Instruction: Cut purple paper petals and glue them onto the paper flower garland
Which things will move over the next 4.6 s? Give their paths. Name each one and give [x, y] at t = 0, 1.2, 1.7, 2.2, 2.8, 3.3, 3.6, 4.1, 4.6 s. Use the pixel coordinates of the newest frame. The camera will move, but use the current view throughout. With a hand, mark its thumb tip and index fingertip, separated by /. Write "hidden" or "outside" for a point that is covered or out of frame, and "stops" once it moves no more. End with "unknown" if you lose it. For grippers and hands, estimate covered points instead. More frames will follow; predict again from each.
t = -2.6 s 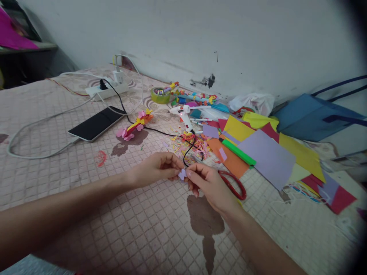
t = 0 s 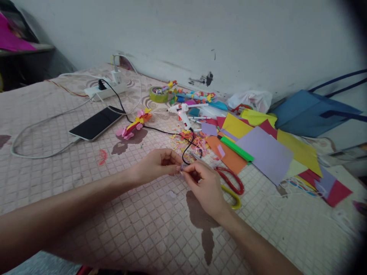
small purple paper flower: [172, 195] [174, 195] [174, 198] [174, 198] [173, 200] [176, 186] [176, 181] [178, 177] [175, 175]
left hand: [183, 170]/[182, 167] [171, 191]/[172, 191] [173, 190]/[171, 193] [173, 184]/[171, 185] [170, 182]/[168, 183] [180, 183]/[182, 181] [179, 182]/[180, 177] [179, 182]/[179, 176] [178, 176]/[176, 174]
right hand: [185, 173]/[185, 177] [181, 195]/[181, 198] [181, 191]/[179, 195] [182, 191]/[177, 187] [182, 200]/[177, 201] [186, 190]/[174, 190] [192, 181]/[184, 177] [180, 179]/[182, 180] [183, 173]/[179, 178]

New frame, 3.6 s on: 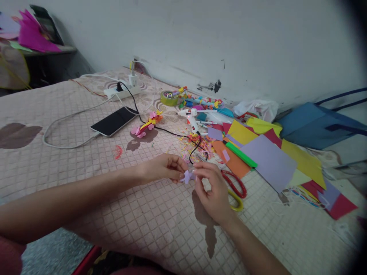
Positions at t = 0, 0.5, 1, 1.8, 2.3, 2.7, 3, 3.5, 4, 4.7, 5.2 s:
small purple paper flower: [187, 176] [188, 174] [185, 172] [182, 171] [170, 165] [168, 157] [145, 124] [142, 120] [144, 131] [146, 147] [146, 146]
white hot glue gun: [191, 116] [191, 116] [191, 116] [191, 116] [191, 116] [191, 116] [189, 115] [189, 112] [189, 103] [182, 109] [181, 113]
left hand: [189, 179]/[188, 174] [189, 179]/[188, 174] [188, 173]/[185, 172] [182, 172]/[181, 173] [165, 162]/[169, 164] [168, 156]/[169, 157] [147, 124]/[144, 126] [142, 118]/[139, 121] [147, 145]/[147, 150] [146, 147]/[148, 147] [143, 149]/[143, 145]
right hand: [199, 179]/[193, 174] [188, 177]/[189, 178] [192, 171]/[188, 176] [194, 173]/[192, 178] [199, 172]/[198, 178] [200, 153]/[201, 158] [195, 127]/[200, 124] [188, 121]/[191, 123] [189, 115]/[193, 120] [185, 126]/[187, 127] [184, 129]/[187, 132]

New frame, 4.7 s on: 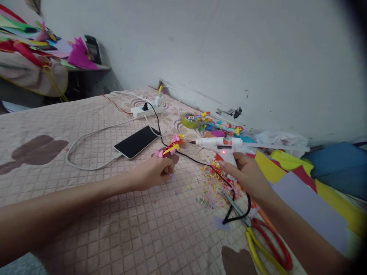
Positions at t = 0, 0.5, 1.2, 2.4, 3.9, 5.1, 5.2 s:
white hot glue gun: [222, 146] [220, 148] [195, 151] [189, 152] [200, 156] [209, 164] [209, 164]
left hand: [170, 177]/[171, 176] [166, 179]/[165, 174] [163, 148]/[162, 150] [167, 146]/[165, 147] [172, 146]/[170, 143] [170, 177]/[171, 173] [169, 177]/[169, 176]
right hand: [221, 162]/[222, 162] [219, 165]/[220, 168] [195, 163]/[198, 166] [192, 162]/[191, 162] [201, 167]/[208, 174] [208, 175]/[221, 183] [209, 176]/[221, 183]

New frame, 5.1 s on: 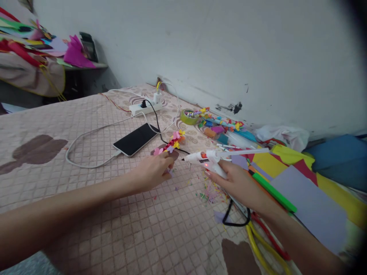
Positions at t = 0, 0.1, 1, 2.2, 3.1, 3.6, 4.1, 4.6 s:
small purple paper flower: [171, 171] [171, 171] [167, 155] hidden hidden [176, 149] [176, 157] [177, 160]
white hot glue gun: [208, 160] [208, 159] [209, 156] [215, 154] [214, 154] [221, 138] [212, 140] [217, 149]
left hand: [169, 173]/[170, 170] [169, 174]/[169, 172] [166, 154]/[167, 154] [169, 155]/[174, 156] [169, 158]/[174, 157] [173, 148]/[171, 150] [177, 157]/[172, 158] [177, 161]/[173, 161]
right hand: [208, 171]/[220, 178] [208, 171]/[220, 178] [208, 168]/[212, 175] [213, 168]/[219, 179] [212, 169]/[217, 178] [216, 149]/[216, 152] [213, 150]/[214, 152] [191, 161]/[190, 164]

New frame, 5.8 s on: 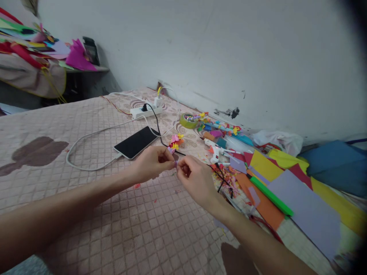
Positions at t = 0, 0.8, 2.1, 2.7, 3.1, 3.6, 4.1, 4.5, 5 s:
small purple paper flower: [177, 164] [172, 153] stops
left hand: [177, 166]/[172, 165] [164, 149]/[165, 150] [170, 153]/[167, 156] stops
right hand: [181, 168]/[179, 170] [174, 155]/[178, 158] [174, 154]/[177, 156] [172, 154]/[176, 156] [171, 153]/[175, 156] [171, 152]/[175, 156] [170, 152]/[175, 156] [170, 152]/[174, 156] [170, 151]/[172, 157]

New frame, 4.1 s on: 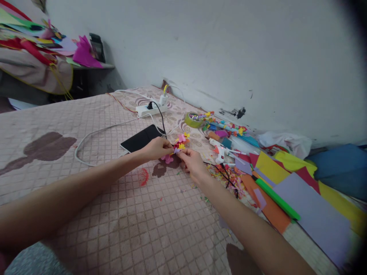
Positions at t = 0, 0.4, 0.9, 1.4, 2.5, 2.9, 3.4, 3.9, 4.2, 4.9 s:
right hand: [175, 151]/[181, 154] [176, 151]/[180, 154] [175, 150]/[178, 156] [178, 153]/[178, 157] [179, 155]/[179, 156] [178, 154]/[178, 158] [202, 149]/[203, 153] [266, 134]/[267, 141] [216, 147]/[212, 149] [181, 150]/[180, 154]

